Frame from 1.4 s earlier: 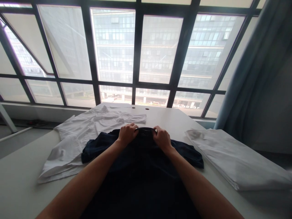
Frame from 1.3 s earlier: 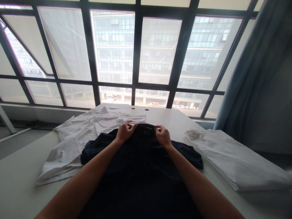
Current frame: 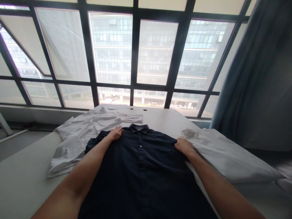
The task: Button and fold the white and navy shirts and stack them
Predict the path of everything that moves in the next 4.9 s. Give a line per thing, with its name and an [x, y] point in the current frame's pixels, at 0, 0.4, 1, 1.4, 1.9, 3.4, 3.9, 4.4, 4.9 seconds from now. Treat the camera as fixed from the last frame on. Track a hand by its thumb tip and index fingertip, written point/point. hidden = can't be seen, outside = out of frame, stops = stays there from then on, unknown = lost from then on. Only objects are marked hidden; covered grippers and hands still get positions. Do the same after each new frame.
navy short-sleeved shirt: [141, 172] [142, 176] [142, 182] [144, 198] [139, 200] [141, 176] [139, 169] [140, 165] [140, 173]
left hand: [122, 130]/[122, 128] [101, 137]/[96, 139] unknown
right hand: [177, 143]/[176, 142] [184, 148]/[185, 146] [174, 142]/[173, 134] [149, 170]/[148, 152] [158, 155]/[155, 153] [148, 160]/[147, 151] [147, 140]/[150, 133] [148, 134]/[151, 129] [162, 139]/[165, 135]

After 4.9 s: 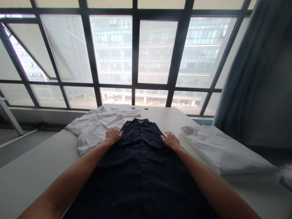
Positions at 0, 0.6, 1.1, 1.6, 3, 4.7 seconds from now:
navy short-sleeved shirt: [141, 167] [143, 180] [142, 186] [156, 188] [143, 187] [145, 158]
left hand: [123, 132]/[119, 130] [106, 165]/[99, 167] [94, 180]/[99, 171] [142, 192]/[139, 197] outside/[143, 180] [153, 123]/[151, 124]
right hand: [161, 136]/[164, 133] [179, 165]/[185, 166] [181, 169]/[182, 165] [177, 170]/[177, 165] [141, 177]/[139, 168] [130, 182]/[135, 178]

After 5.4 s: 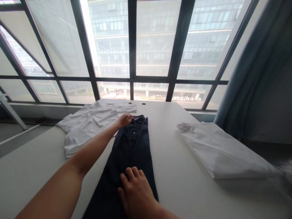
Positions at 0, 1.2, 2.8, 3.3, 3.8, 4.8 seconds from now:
navy short-sleeved shirt: [129, 165] [127, 165] outside [129, 161] [134, 154] [127, 160]
right hand: [119, 189]/[120, 178] [103, 214]/[107, 178] outside [141, 131]/[143, 133] [148, 126]/[149, 127] [128, 173]/[137, 156]

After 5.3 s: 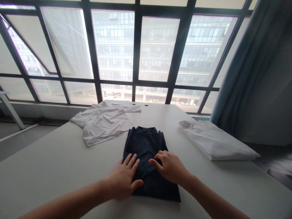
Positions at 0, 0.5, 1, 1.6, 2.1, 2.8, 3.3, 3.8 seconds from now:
navy short-sleeved shirt: [147, 161] [147, 163] [147, 160] [147, 159] [147, 160] [151, 169] [179, 139] [215, 135]
left hand: [143, 178]/[141, 158] [134, 145]/[132, 138] [134, 128]/[133, 127] [144, 144]/[143, 136] [141, 144]/[140, 135] [153, 169]/[155, 157] [130, 145]/[131, 144] [130, 146]/[132, 143]
right hand: [149, 158]/[153, 158] [159, 146]/[161, 139] [163, 131]/[163, 128] [146, 145]/[148, 138] [155, 143]/[159, 136] [159, 142]/[162, 146] [177, 115]/[177, 113] [213, 115]/[218, 113]

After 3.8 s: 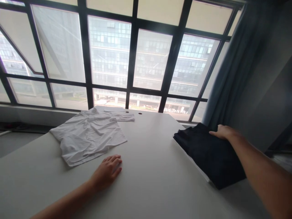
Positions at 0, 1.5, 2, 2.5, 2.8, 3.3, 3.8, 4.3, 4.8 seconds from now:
navy short-sleeved shirt: [211, 153] [217, 167] stops
white long-sleeved shirt: [89, 134] [110, 176] [113, 177] [136, 177] [135, 175] [135, 171] [134, 182] [136, 184] [134, 185]
left hand: [119, 168]/[122, 164] [93, 147]/[92, 141] [93, 148]/[90, 142] [114, 154]/[109, 145] [111, 151]/[107, 143] [115, 145]/[115, 140] outside [121, 189]/[117, 196] [130, 179]/[126, 183]
right hand: [207, 130]/[212, 128] [162, 149]/[171, 146] [173, 129]/[175, 133] [193, 120]/[188, 120] [150, 156]/[153, 147] [151, 148]/[154, 141] [150, 161]/[150, 154] [137, 168]/[141, 170] [135, 177]/[136, 176]

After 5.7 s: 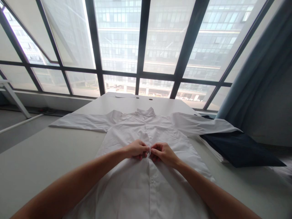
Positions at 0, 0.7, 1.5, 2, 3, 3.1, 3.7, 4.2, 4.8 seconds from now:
left hand: [154, 150]/[147, 154] [151, 150]/[147, 155] [146, 154]/[149, 155] [150, 154]/[147, 157] [151, 151]/[146, 154] [151, 151]/[146, 154] [153, 149]/[148, 155] [149, 150]/[148, 155] [145, 143]/[145, 146]
right hand: [148, 149]/[150, 153] [150, 151]/[149, 153] [149, 153]/[150, 155] [147, 154]/[151, 157] [148, 152]/[150, 153] [147, 151]/[150, 153] [147, 152]/[150, 154] [149, 149]/[151, 153] [148, 140]/[152, 143]

